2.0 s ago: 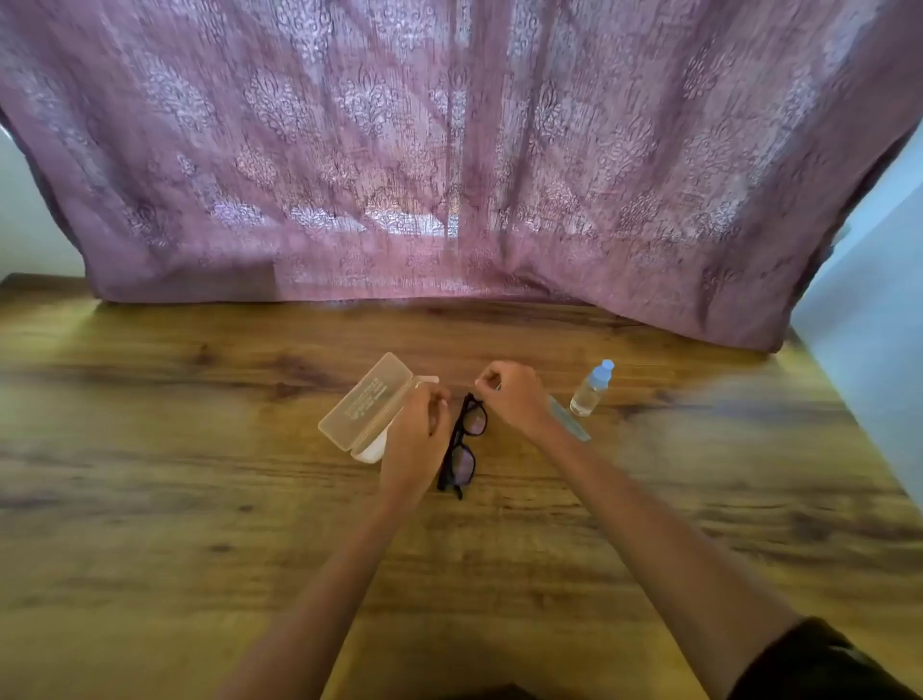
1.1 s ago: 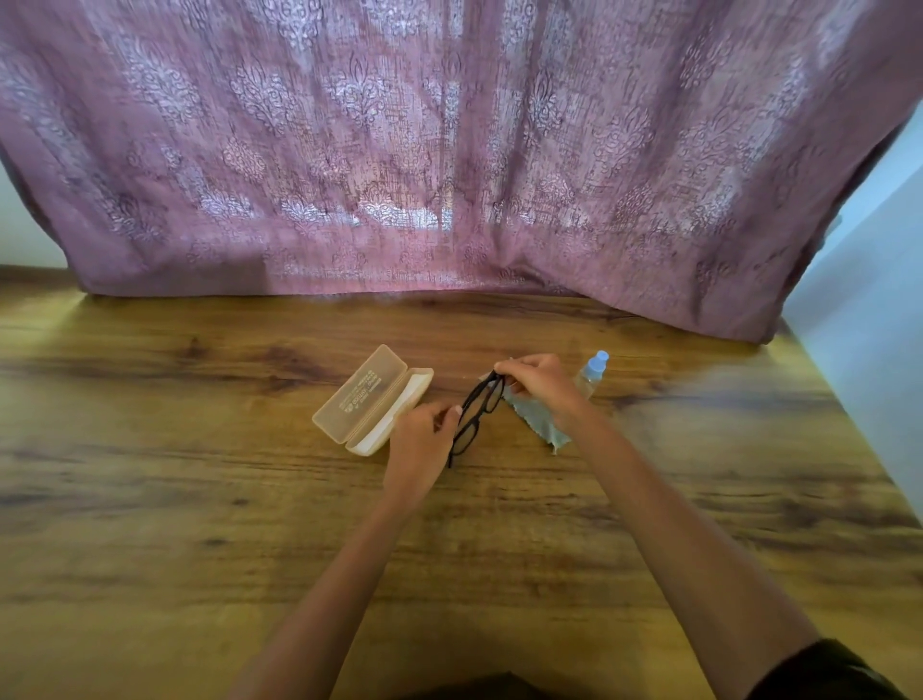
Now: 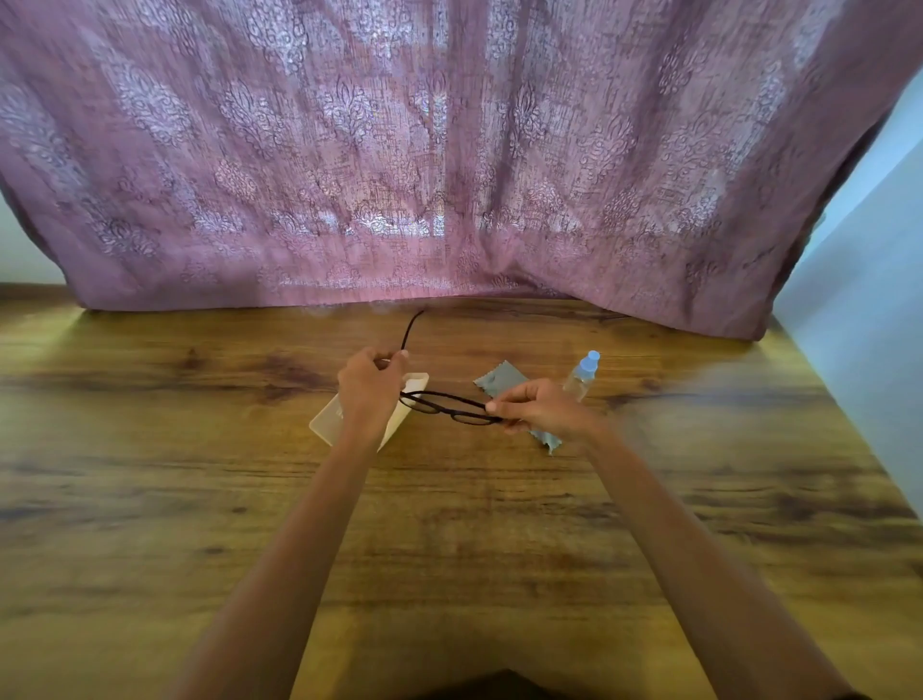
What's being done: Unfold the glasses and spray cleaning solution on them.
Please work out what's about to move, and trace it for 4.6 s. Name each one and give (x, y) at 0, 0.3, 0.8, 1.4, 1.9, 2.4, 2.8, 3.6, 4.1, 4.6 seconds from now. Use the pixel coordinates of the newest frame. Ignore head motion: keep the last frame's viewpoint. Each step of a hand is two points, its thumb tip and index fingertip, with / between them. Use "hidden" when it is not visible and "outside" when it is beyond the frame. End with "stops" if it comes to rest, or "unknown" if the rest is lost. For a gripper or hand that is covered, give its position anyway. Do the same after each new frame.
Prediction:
black-framed glasses: (450, 410) (449, 394) (473, 364) (513, 327) (512, 338) (505, 345) (496, 341) (515, 340) (508, 345) (509, 352)
small spray bottle with blue top: (581, 375) (581, 375) (581, 375) (581, 375) (588, 372) (566, 346) (513, 361) (500, 377) (566, 356) (559, 364)
left hand: (401, 348)/(397, 353) (396, 342)/(390, 342) (406, 346)/(419, 339) (445, 326)/(445, 316) (447, 350)/(449, 341) (443, 356)/(447, 347) (443, 352)/(447, 343) (447, 352)/(451, 342) (438, 355)/(440, 341) (438, 360)/(441, 348)
right hand: (487, 408)/(484, 410) (487, 383)/(485, 394) (518, 350)/(515, 358) (587, 317)/(582, 326) (575, 374)/(595, 346) (546, 357)/(550, 312) (488, 379)/(491, 333) (471, 391)/(479, 343) (529, 373)/(549, 319) (528, 383)/(540, 333)

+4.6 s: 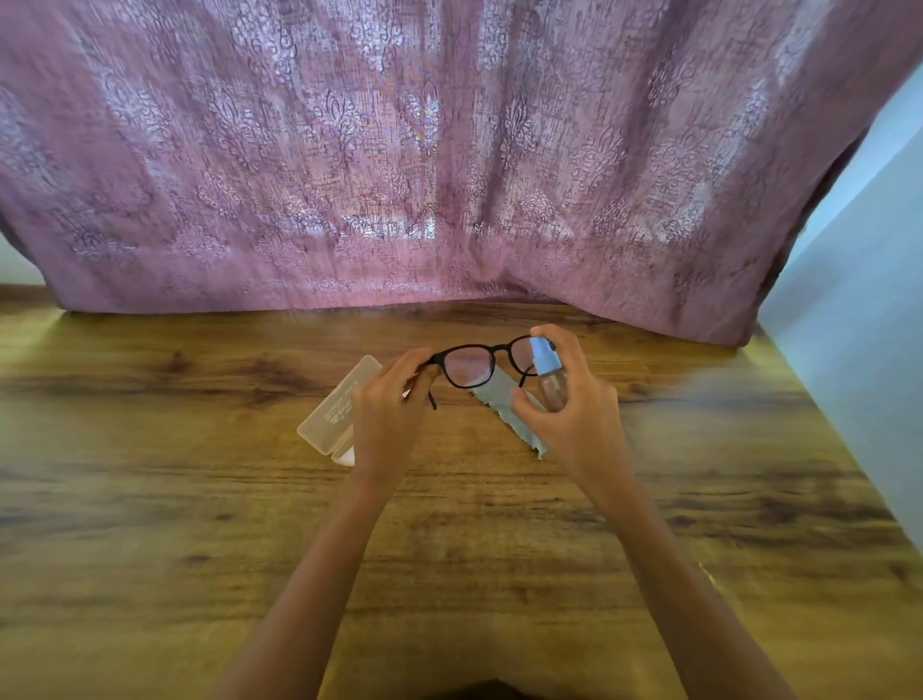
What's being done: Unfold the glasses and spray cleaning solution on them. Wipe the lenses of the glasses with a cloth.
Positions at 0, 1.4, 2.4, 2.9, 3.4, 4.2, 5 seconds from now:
small spray bottle with blue top: (549, 372) (606, 392) (614, 397) stops
grey cleaning cloth: (506, 404) (506, 404) (522, 410) (536, 431) (537, 402) (532, 385) (504, 396)
left hand: (429, 364)/(431, 352) (426, 372)/(428, 356) (424, 374)/(424, 357) (417, 372)/(419, 357) (427, 378)/(437, 362) (445, 357)/(450, 378) (440, 355)/(450, 375)
right hand: (519, 388)/(530, 338) (583, 398)/(596, 392) (548, 430)/(559, 437) (542, 402)/(550, 409) (552, 360)/(554, 365) (515, 369)/(520, 356) (489, 380)/(488, 362)

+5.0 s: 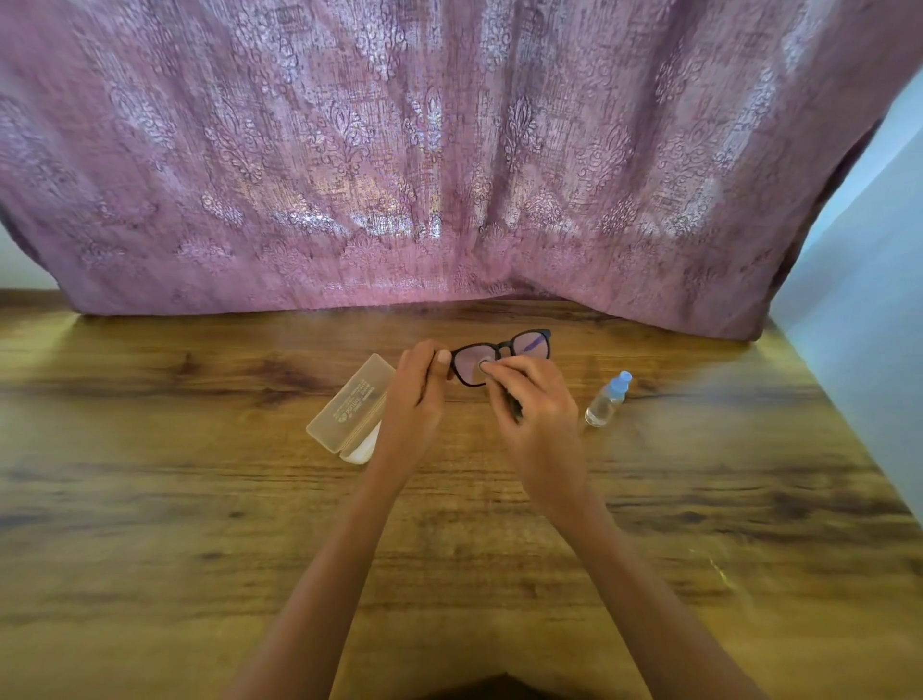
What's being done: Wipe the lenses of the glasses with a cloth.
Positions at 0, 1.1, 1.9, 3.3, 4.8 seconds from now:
black-framed glasses: (500, 349) (499, 346) (494, 343) (491, 342) (488, 334)
grey cleaning cloth: (508, 393) (489, 398) (499, 379) (505, 388) (489, 370)
left hand: (446, 353)/(456, 373) (441, 348)/(449, 367) (439, 349)/(451, 366) (434, 344)/(446, 369) (433, 342)/(446, 353)
right hand: (494, 377)/(494, 360) (477, 387)/(473, 367) (482, 355)/(478, 339) (491, 367)/(488, 348) (481, 352)/(479, 332)

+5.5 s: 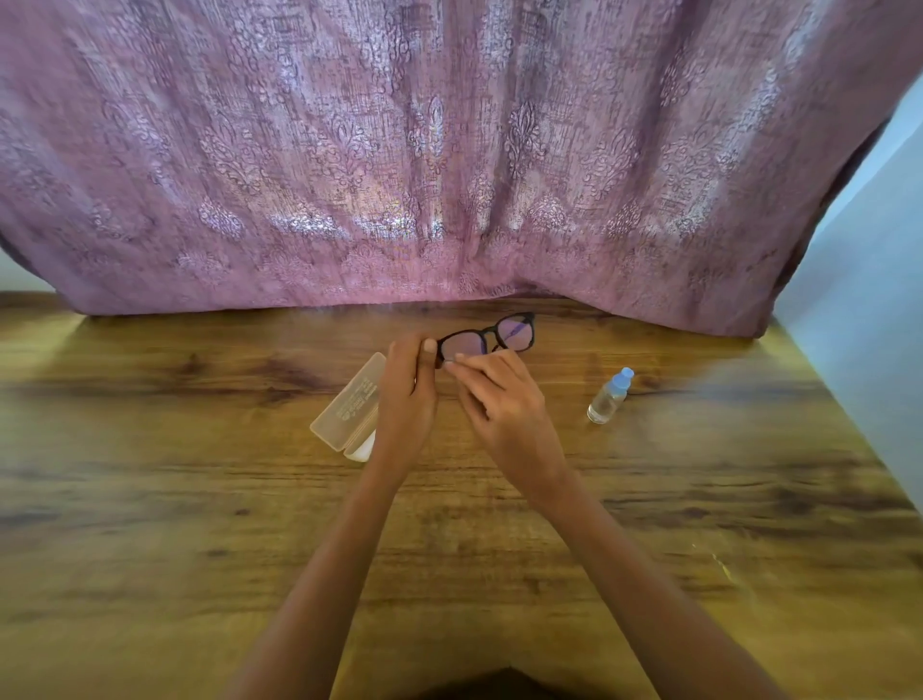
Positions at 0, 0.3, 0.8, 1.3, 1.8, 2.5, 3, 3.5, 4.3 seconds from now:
grey cleaning cloth: (473, 394) (499, 382) (497, 365) (498, 381) (536, 373) (538, 376) (558, 369) (538, 361) (533, 348)
left hand: (428, 341)/(440, 358) (429, 336)/(441, 354) (432, 343)/(444, 357) (426, 342)/(438, 353) (430, 350)/(433, 378) (455, 317)/(476, 329) (492, 329)/(494, 340) (492, 324)/(492, 342) (488, 325)/(487, 350)
right hand: (461, 376)/(457, 358) (488, 365)/(482, 346) (489, 347)/(485, 328) (492, 367)/(486, 344) (547, 331)/(546, 324) (539, 330)/(543, 325) (549, 330)/(549, 319) (531, 348)/(530, 330) (521, 333)/(519, 322)

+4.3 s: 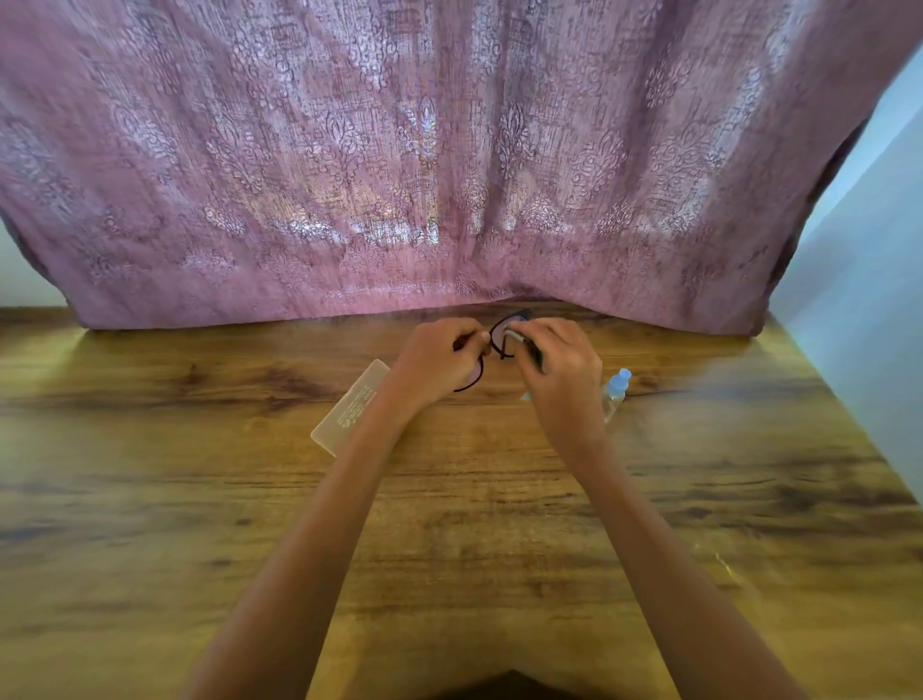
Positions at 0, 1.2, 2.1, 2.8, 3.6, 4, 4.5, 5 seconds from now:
grey cleaning cloth: (529, 351) (520, 359) (533, 357) (521, 361) (512, 367) (534, 357) (520, 351) (517, 374)
right hand: (517, 336)/(515, 325) (505, 342)/(503, 327) (524, 345)/(523, 326) (507, 339)/(506, 327) (497, 347)/(493, 332) (521, 337)/(518, 324) (510, 333)/(506, 319) (505, 353)/(502, 338)

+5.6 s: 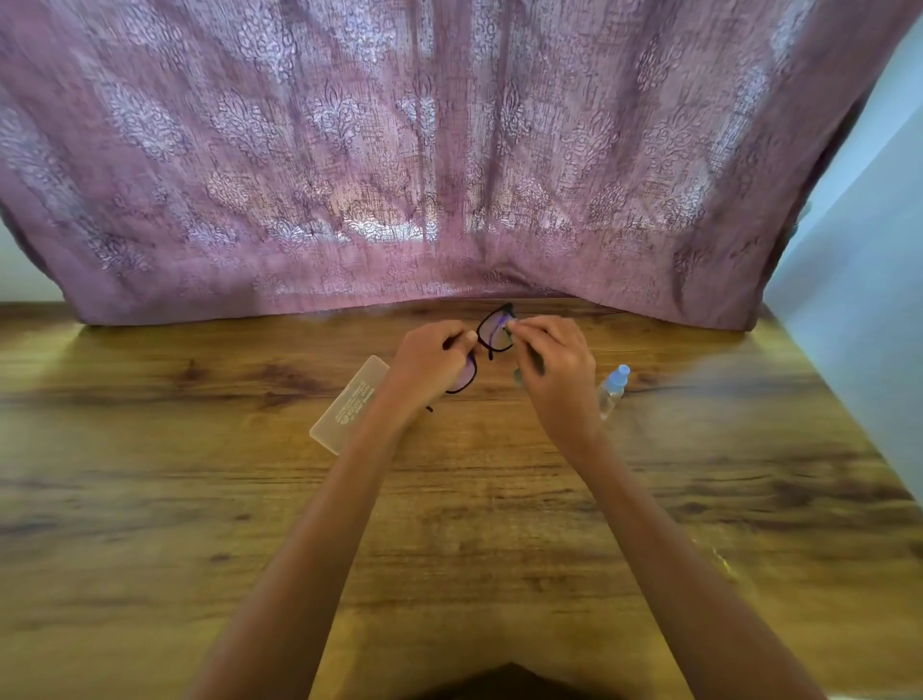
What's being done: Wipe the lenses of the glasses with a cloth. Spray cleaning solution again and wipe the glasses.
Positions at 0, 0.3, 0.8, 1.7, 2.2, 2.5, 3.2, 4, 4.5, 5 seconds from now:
black-framed glasses: (477, 345) (477, 344) (476, 346) (474, 350) (476, 353) (481, 356) (472, 360) (470, 336) (485, 329) (503, 336)
small spray bottle with blue top: (611, 391) (611, 391) (611, 391) (611, 391) (611, 391) (611, 391) (611, 391) (611, 391) (603, 383) (488, 369)
grey cleaning cloth: (529, 358) (516, 373) (514, 366) (543, 398) (542, 440) stops
left hand: (471, 330)/(483, 352) (471, 328)/(483, 349) (472, 333)/(483, 352) (465, 337)/(473, 359) (470, 339)/(480, 360) (476, 343)/(480, 367) (464, 337)/(463, 332) (422, 341)/(423, 339) (420, 339)/(426, 341) (427, 355)/(440, 345)
right hand: (519, 336)/(516, 323) (501, 350)/(497, 333) (496, 347)/(491, 331) (541, 375)/(535, 366) (526, 394)/(525, 396) (536, 339)/(528, 313) (484, 336)/(483, 333) (596, 389)/(635, 363) (586, 382)/(610, 349) (469, 386)/(472, 334)

